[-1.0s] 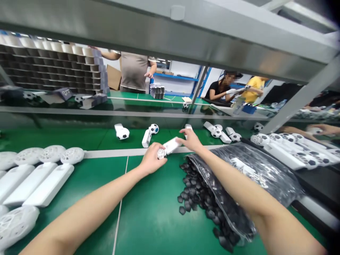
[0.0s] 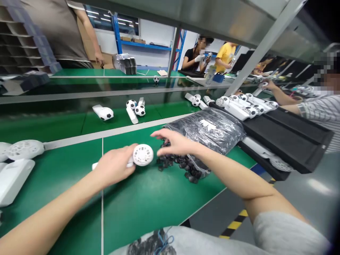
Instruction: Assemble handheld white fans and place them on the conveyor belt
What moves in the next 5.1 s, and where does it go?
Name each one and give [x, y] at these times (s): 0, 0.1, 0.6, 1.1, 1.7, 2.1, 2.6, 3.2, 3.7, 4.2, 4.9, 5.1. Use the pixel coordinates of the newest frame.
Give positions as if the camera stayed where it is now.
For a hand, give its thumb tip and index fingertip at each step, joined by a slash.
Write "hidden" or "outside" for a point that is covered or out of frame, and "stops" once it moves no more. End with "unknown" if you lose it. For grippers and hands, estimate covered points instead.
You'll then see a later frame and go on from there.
white handheld fan with soccer-ball head: [127, 160] [108, 157] [75, 162] stops
white handheld fan with soccer-ball head: [103, 113] [103, 113] [110, 110] [128, 128] [131, 167] [134, 166] [135, 163] [130, 158] [129, 159] [128, 158] [130, 157] [133, 153]
left hand: [133, 163]/[138, 148] [116, 159]/[118, 149] [108, 126]/[109, 109] [139, 136]/[141, 124] [147, 166]/[142, 142] [148, 169]/[147, 148] [153, 165]/[148, 150] [135, 161]/[149, 148] [146, 173]/[148, 148] [153, 171]/[148, 151] [153, 168]/[149, 153] [147, 170]/[148, 150]
right hand: [157, 155]/[151, 138] [164, 140]/[162, 136] [161, 139]/[161, 138] [164, 141]/[160, 143] [150, 169]/[151, 168] [152, 167]/[154, 167] [149, 165]/[154, 157] [162, 171]/[162, 171] [156, 163]/[149, 167] [151, 164]/[151, 164] [149, 165]/[146, 151] [157, 155]/[155, 153]

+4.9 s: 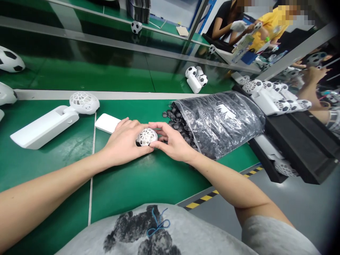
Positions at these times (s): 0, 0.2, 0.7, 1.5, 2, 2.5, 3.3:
white handheld fan with soccer-ball head: [129, 130] [133, 126] [141, 122] [139, 124] [141, 124] [146, 130] [148, 130]
left hand: [154, 148]/[151, 129] [147, 148]/[150, 126] [144, 146]/[149, 124] [146, 148]/[151, 129] [146, 147]/[150, 129] [138, 147]/[148, 128] [145, 145]/[146, 131]
right hand: [150, 144]/[149, 126] [161, 134]/[159, 131] [161, 143]/[161, 137] [145, 142]/[144, 142] [157, 132]/[160, 132] [167, 141]/[169, 139] [144, 141]/[145, 142]

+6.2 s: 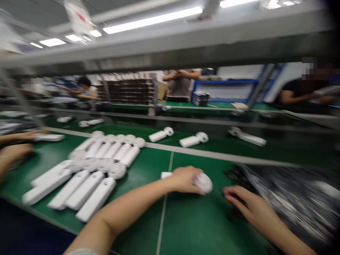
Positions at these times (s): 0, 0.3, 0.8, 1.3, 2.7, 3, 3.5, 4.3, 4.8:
white handheld fan with soccer-ball head: [187, 181] [191, 176] [193, 175] [191, 175] [190, 166] [189, 166] [189, 166] [194, 165] [199, 168]
left hand: [208, 201]/[206, 174] [204, 191]/[204, 170] [205, 189]/[204, 172] [207, 192]/[204, 175] [190, 173]/[203, 170] [189, 177]/[203, 168] [205, 190]/[201, 168] [205, 188]/[204, 170] [198, 189]/[207, 178]
right hand: [213, 178]/[210, 177] [214, 190]/[214, 191] [204, 189]/[210, 182] [205, 189]/[208, 187] [224, 172]/[224, 172] [219, 178]/[217, 176] [203, 186]/[202, 189] [227, 192]/[226, 189] [218, 187]/[213, 187]

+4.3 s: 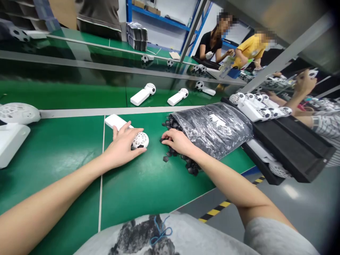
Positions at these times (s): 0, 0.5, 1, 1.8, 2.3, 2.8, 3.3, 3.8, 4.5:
white handheld fan with soccer-ball head: [127, 132] [130, 136] [126, 131] [116, 137] [128, 131] [124, 133] [119, 137] [113, 132] [112, 91]
left hand: [145, 149]/[143, 131] [137, 154]/[147, 138] [133, 151]/[141, 138] [138, 156]/[142, 138] [138, 153]/[142, 138] [126, 153]/[139, 137] [127, 154]/[134, 136] [131, 148]/[132, 135] [130, 115]/[129, 104]
right hand: [164, 142]/[163, 140] [157, 144]/[152, 146] [148, 140]/[149, 139] [138, 151]/[139, 149] [148, 134]/[150, 133] [163, 127]/[159, 125] [137, 145]/[135, 145] [132, 146]/[131, 146] [149, 134]/[153, 132]

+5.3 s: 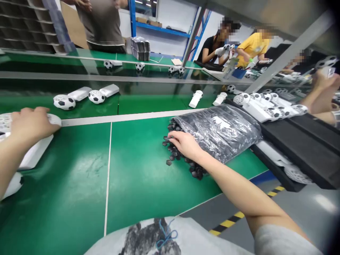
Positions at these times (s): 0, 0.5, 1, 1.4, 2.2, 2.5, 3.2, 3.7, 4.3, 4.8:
white handheld fan with soccer-ball head: [86, 149] [115, 151] [126, 155] [127, 155] [129, 151] [124, 151] [126, 145] [125, 144] [129, 141] [137, 141]
small black pentagon piece: hidden [152, 146] [144, 153] [144, 156] [144, 154] [141, 155] [134, 153] [132, 153] hidden hidden
right hand: [170, 140]/[167, 140] [154, 146]/[152, 148] [149, 154]/[142, 153] [147, 157]/[145, 157] [149, 151]/[153, 144] [166, 137]/[166, 136] [149, 156]/[148, 157] [143, 156]/[149, 151] [164, 146]/[163, 144] [154, 152]/[151, 152]

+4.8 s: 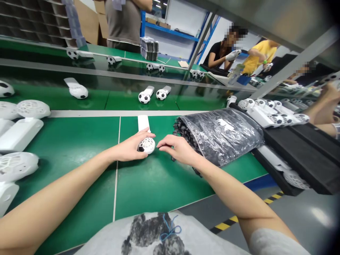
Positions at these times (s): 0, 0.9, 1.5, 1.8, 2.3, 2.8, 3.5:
left hand: [146, 154]/[155, 137] [155, 154]/[156, 140] [153, 152]/[155, 140] [153, 153]/[154, 140] [142, 146]/[147, 132] [135, 148]/[147, 136] [144, 146]/[146, 138]
right hand: [161, 147]/[158, 147] [154, 148]/[154, 149] [150, 149]/[153, 139] [158, 138]/[160, 134] [173, 133]/[170, 132] [151, 144]/[149, 144] [143, 144]/[147, 144]

